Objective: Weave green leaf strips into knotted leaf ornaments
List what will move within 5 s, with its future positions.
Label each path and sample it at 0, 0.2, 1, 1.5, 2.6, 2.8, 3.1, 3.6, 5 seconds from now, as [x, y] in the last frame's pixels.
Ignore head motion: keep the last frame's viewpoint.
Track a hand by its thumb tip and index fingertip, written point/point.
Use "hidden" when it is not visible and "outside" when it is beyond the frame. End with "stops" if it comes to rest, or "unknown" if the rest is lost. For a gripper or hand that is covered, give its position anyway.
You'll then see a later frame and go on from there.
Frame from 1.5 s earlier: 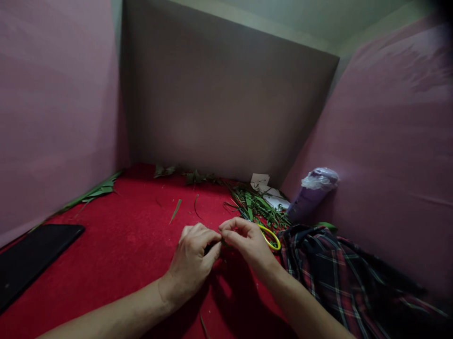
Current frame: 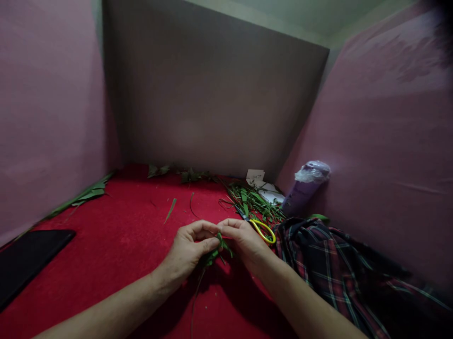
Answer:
woven green leaf ornament: [215, 252] [209, 249] [206, 245] [207, 247] [209, 248] [209, 248] [208, 249] [208, 250] [209, 253]
left hand: [225, 240]/[219, 234] [221, 234]/[213, 229] [218, 229]/[212, 227] [219, 231]/[213, 228] [222, 234]/[217, 234] [222, 234]/[217, 232] [221, 232]/[217, 230] [221, 233]/[216, 231] [222, 236]/[216, 236]
right hand: [216, 228]/[218, 232] [220, 223]/[220, 220] [216, 224]/[219, 226] [218, 222]/[218, 227] [221, 220]/[224, 225] [223, 220]/[226, 225] [222, 221]/[225, 224] [221, 221]/[220, 224] [220, 228]/[219, 232]

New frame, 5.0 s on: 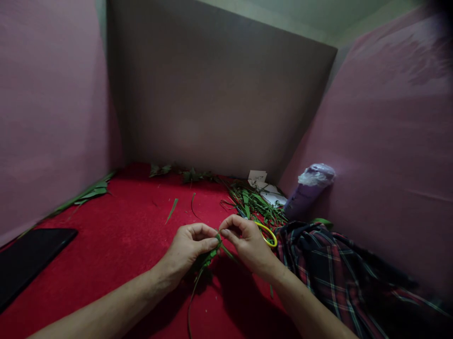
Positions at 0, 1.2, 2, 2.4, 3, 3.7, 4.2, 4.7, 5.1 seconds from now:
woven green leaf ornament: [210, 256] [209, 258] [210, 260] [209, 260] [210, 251] [212, 252] [210, 249] [215, 246] [216, 242]
left hand: [223, 239]/[218, 239] [224, 241]/[218, 240] [224, 246]/[217, 243] [226, 243]/[218, 244] [222, 235]/[216, 231] [220, 236]/[217, 230] [219, 232]/[214, 228] [209, 239]/[221, 236] [209, 240]/[222, 241]
right hand: [221, 231]/[221, 235] [220, 230]/[221, 229] [219, 233]/[217, 237] [220, 237]/[214, 245] [229, 218]/[228, 228] [223, 228]/[222, 236] [228, 224]/[225, 232] [218, 240]/[222, 250] [222, 245]/[220, 252]

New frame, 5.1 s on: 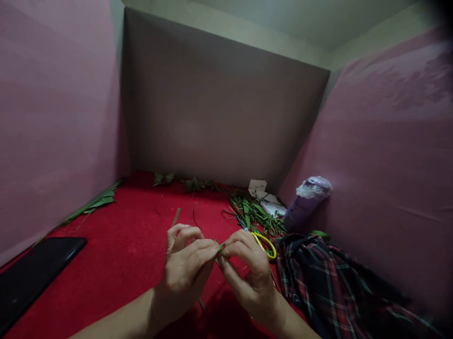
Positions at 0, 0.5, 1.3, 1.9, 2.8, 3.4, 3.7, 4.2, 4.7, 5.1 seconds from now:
left hand: [212, 253]/[224, 255] [209, 260]/[222, 258] [209, 256]/[221, 255] [211, 249]/[222, 250] [220, 240]/[217, 236] [216, 241]/[219, 241] [215, 246]/[222, 244] [215, 247]/[224, 242] [219, 245]/[214, 236] [224, 246]/[220, 249]
right hand: [224, 258]/[223, 265] [225, 261]/[225, 258] [228, 260]/[223, 265] [231, 260]/[223, 257] [228, 252]/[222, 252] [223, 251]/[225, 236] [225, 248]/[221, 248] [224, 244]/[223, 250] [227, 245]/[226, 252] [228, 243]/[228, 250]

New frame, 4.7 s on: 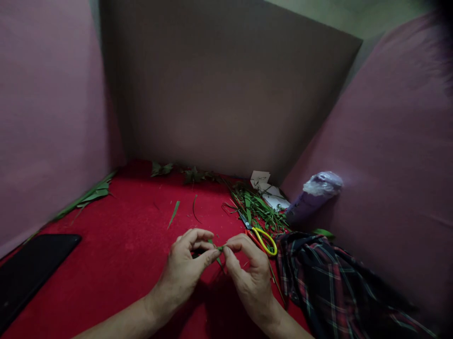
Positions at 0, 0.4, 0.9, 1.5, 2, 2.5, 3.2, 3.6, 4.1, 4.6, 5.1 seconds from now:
woven green leaf ornament: [217, 255] [217, 259] [212, 263] [211, 272] [212, 274] [215, 284] [222, 283] [224, 282] [221, 276] [221, 276] [219, 271]
left hand: [219, 249]/[213, 238] [225, 253]/[220, 253] [218, 244]/[217, 249] [225, 252]/[221, 261] [223, 245]/[221, 259] [217, 236]/[225, 251] [223, 252]/[225, 248] [221, 249]/[222, 254] [223, 270]/[221, 255] [222, 271]/[222, 254] [225, 253]/[220, 259]
right hand: [227, 250]/[226, 258] [229, 249]/[228, 256] [229, 250]/[229, 259] [227, 247]/[228, 258] [229, 244]/[232, 253] [232, 245]/[233, 251] [236, 246]/[237, 250] [236, 246]/[236, 250] [234, 241]/[236, 247] stops

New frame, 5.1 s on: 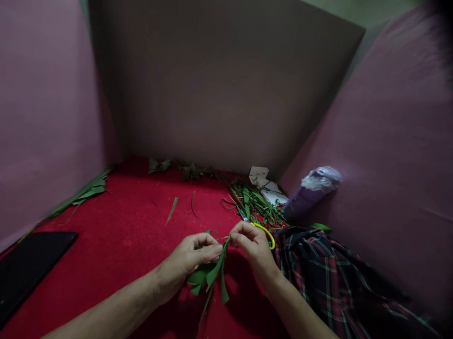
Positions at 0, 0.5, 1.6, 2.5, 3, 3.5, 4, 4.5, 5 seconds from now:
woven green leaf ornament: [217, 266] [214, 265] [215, 257] [218, 260] [214, 271] [222, 274] [214, 252] stops
left hand: [223, 248]/[218, 254] [218, 259]/[218, 258] [222, 245]/[217, 251] [218, 244]/[217, 255] [224, 257]/[220, 246] [223, 253]/[217, 247] [218, 248]/[213, 243] [221, 245]/[219, 238] [219, 242]/[218, 241]
right hand: [231, 234]/[234, 242] [239, 221]/[231, 235] [250, 214]/[237, 230] [226, 240]/[227, 243] [222, 253]/[220, 253] [219, 247]/[226, 241] [216, 251]/[218, 249] [222, 252]/[221, 258] [223, 255]/[223, 260]

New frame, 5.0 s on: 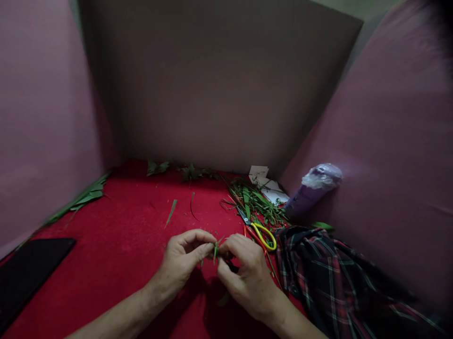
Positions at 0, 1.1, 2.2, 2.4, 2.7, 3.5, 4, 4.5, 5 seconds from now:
woven green leaf ornament: [216, 254] [215, 257] [217, 259] [216, 259] [216, 261] [217, 261] [217, 260] [221, 267] [223, 267]
left hand: [217, 245]/[217, 244] [216, 251]/[215, 252] [213, 253]/[219, 259] [212, 253]/[217, 260] [212, 254]/[218, 261] [209, 256]/[212, 265] [211, 254]/[218, 259] [226, 258]/[220, 255] [221, 252]/[217, 252]
right hand: [223, 258]/[222, 264] [223, 264]/[222, 265] [227, 263]/[225, 267] [228, 264]/[224, 268] [228, 264]/[223, 269] [229, 264]/[225, 270] [229, 263]/[223, 268] [225, 253]/[222, 258] [224, 242]/[221, 253]

